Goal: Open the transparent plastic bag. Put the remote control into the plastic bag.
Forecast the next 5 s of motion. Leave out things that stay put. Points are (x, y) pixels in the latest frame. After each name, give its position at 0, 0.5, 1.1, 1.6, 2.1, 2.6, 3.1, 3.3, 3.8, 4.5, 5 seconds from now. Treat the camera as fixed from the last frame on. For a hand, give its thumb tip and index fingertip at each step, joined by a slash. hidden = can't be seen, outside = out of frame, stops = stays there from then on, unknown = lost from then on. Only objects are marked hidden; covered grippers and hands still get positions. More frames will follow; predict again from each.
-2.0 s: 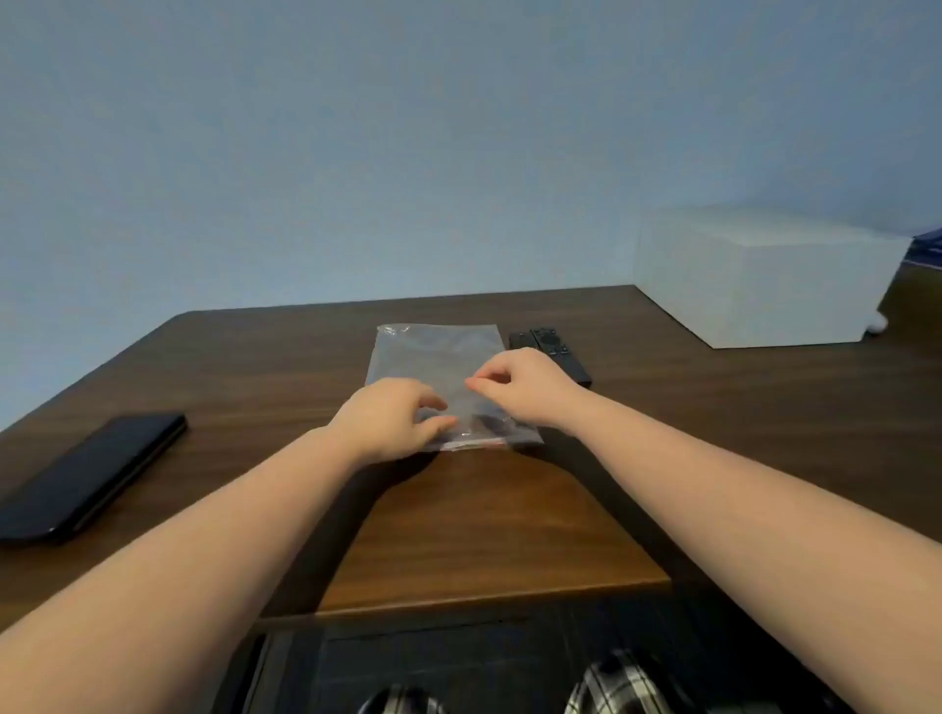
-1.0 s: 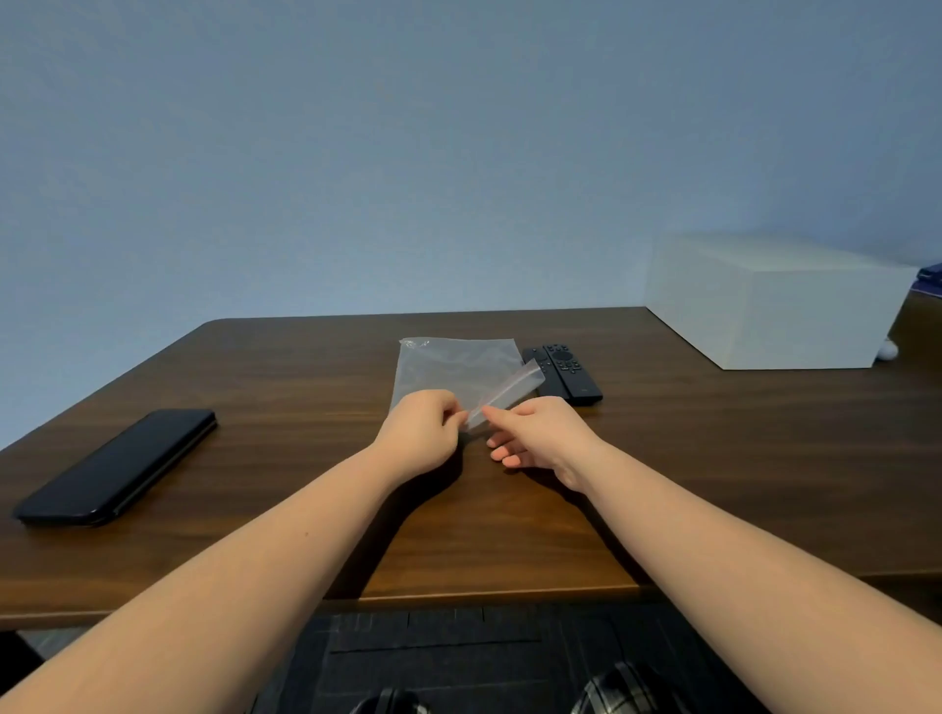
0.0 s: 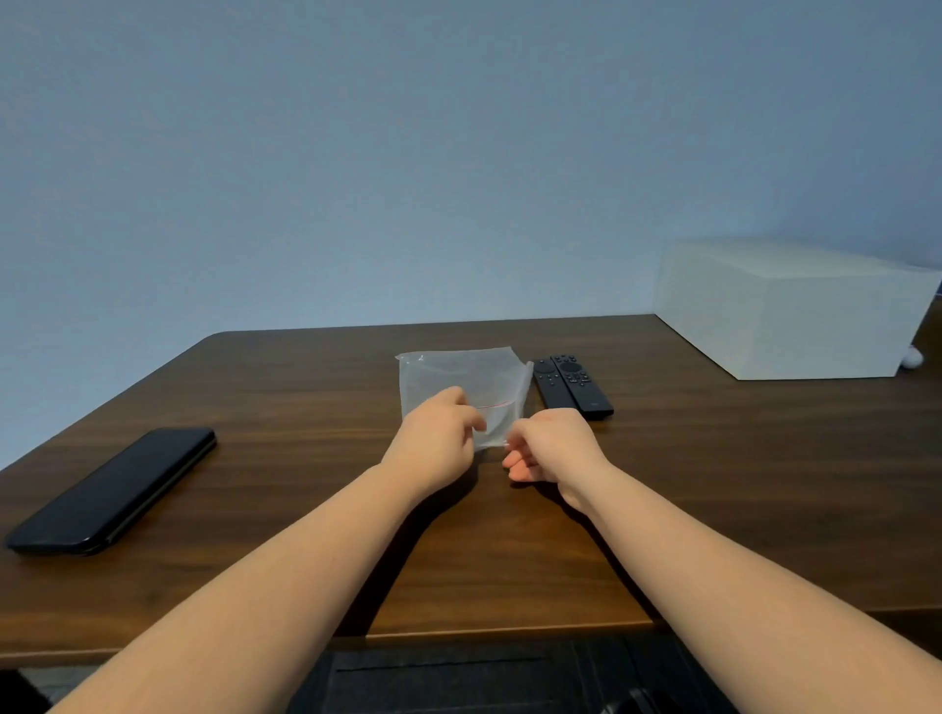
transparent plastic zip bag: (465, 390) (468, 375) (478, 387) (479, 379) (487, 370) (490, 369) (501, 369) (496, 368) (488, 367) (489, 367) (497, 372)
black remote control: (552, 384) (552, 384) (552, 384) (555, 374) (561, 310) (538, 397) (503, 406) (485, 400) (469, 385) (462, 366) (462, 366)
black remote control: (581, 386) (581, 386) (581, 386) (578, 367) stops
left hand: (468, 423)/(484, 419) (411, 391)/(411, 330) (444, 383)/(442, 376) (458, 392)/(459, 402) (465, 394)/(470, 405) (464, 369)/(465, 368) (479, 383)/(485, 379) (473, 386)/(479, 384) (467, 387)/(473, 392) (466, 391)/(473, 393) (475, 393)/(481, 394)
right hand: (514, 442)/(505, 442) (524, 449)/(514, 437) (546, 404)/(575, 412) (560, 398)/(575, 407) (585, 335)/(597, 318) (554, 406)/(562, 378) (492, 431)/(518, 428) (482, 426)/(490, 425) (478, 418)/(472, 419) (527, 395)/(518, 387) (584, 390)/(603, 385)

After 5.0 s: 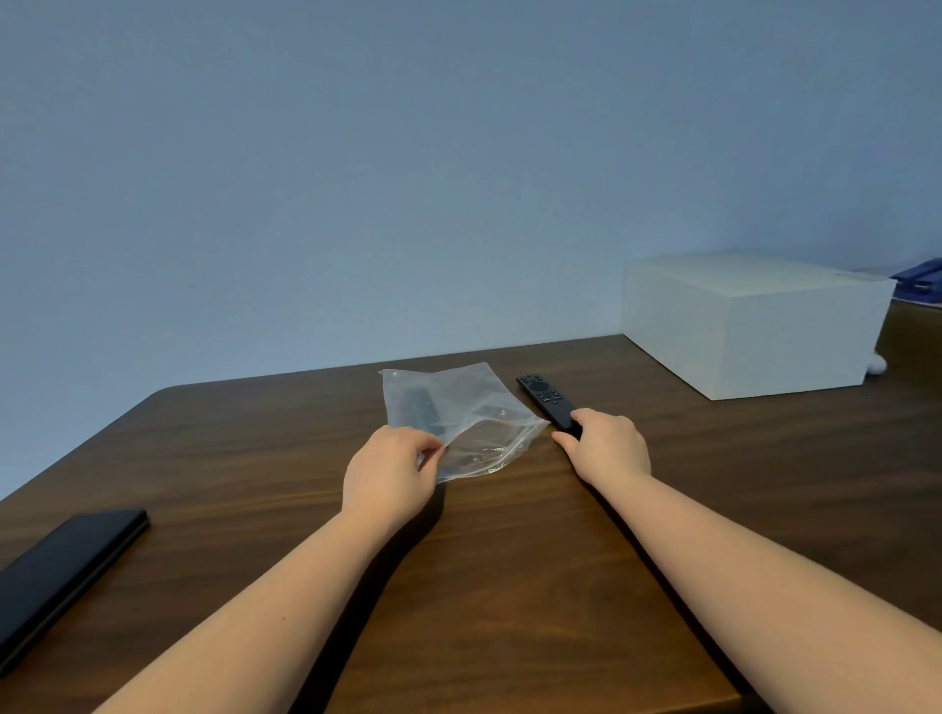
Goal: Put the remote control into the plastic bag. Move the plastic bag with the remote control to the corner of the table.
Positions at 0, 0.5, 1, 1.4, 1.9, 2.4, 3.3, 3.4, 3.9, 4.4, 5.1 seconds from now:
transparent plastic zip bag: (459, 418) (461, 413) (459, 414) (454, 413) (455, 414) (452, 411) (442, 413) (441, 416) (439, 405) (445, 403) (448, 406)
black remote control: (551, 403) (563, 404) (510, 451) (501, 465) (498, 446) (467, 434) (448, 413) (448, 413) (439, 405) stops
left hand: (437, 443)/(445, 442) (444, 449)/(450, 452) (439, 439)/(440, 440) (420, 427)/(422, 433) (425, 433)/(431, 444) (420, 442)/(423, 454) (435, 451)/(426, 450) (429, 454)/(426, 454) (400, 445)/(409, 440) (400, 436)/(403, 431) (409, 441)/(414, 445)
right hand: (555, 427)/(575, 419) (577, 411)/(588, 396) (548, 453)/(542, 428) (544, 481)/(537, 461) (502, 463)/(520, 456) (489, 460)/(497, 464) (489, 445)/(469, 422) (479, 448)/(460, 412) (429, 451)/(428, 435) (426, 432)/(420, 426) (413, 440)/(408, 441)

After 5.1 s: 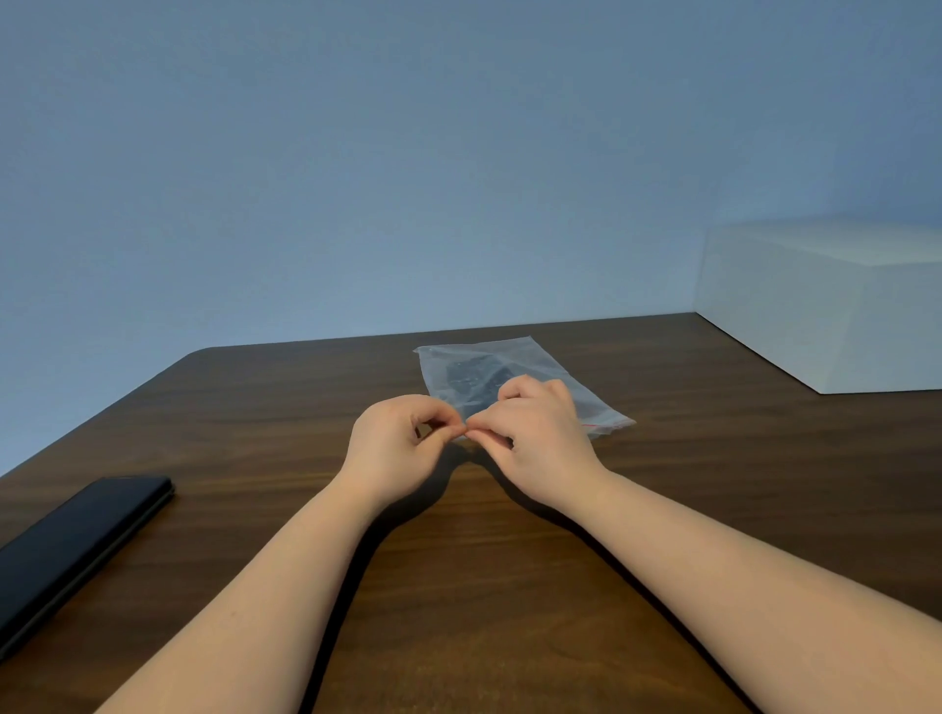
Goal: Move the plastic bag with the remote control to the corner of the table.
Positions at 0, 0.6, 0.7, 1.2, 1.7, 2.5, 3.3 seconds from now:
transparent plastic zip bag: (508, 383) (499, 382) (497, 380) (499, 386) (506, 396) (513, 389) (657, 354)
black remote control: (467, 387) (467, 390) (468, 390) (469, 390) (476, 396) (482, 388) (635, 349)
black remote control: (496, 378) (497, 381) (498, 380) (502, 386) (512, 391) (516, 389) (666, 351)
left hand: (460, 421)/(465, 426) (452, 427)/(446, 435) (451, 430)/(446, 437) (429, 427)/(423, 436) (444, 456)/(435, 462) (502, 423)/(482, 416) (654, 370)/(615, 361)
right hand: (466, 421)/(459, 422) (497, 435)/(495, 437) (501, 435)/(497, 437) (590, 401)/(590, 423) (621, 422)/(621, 424) (582, 395)/(571, 361) (750, 349)/(723, 329)

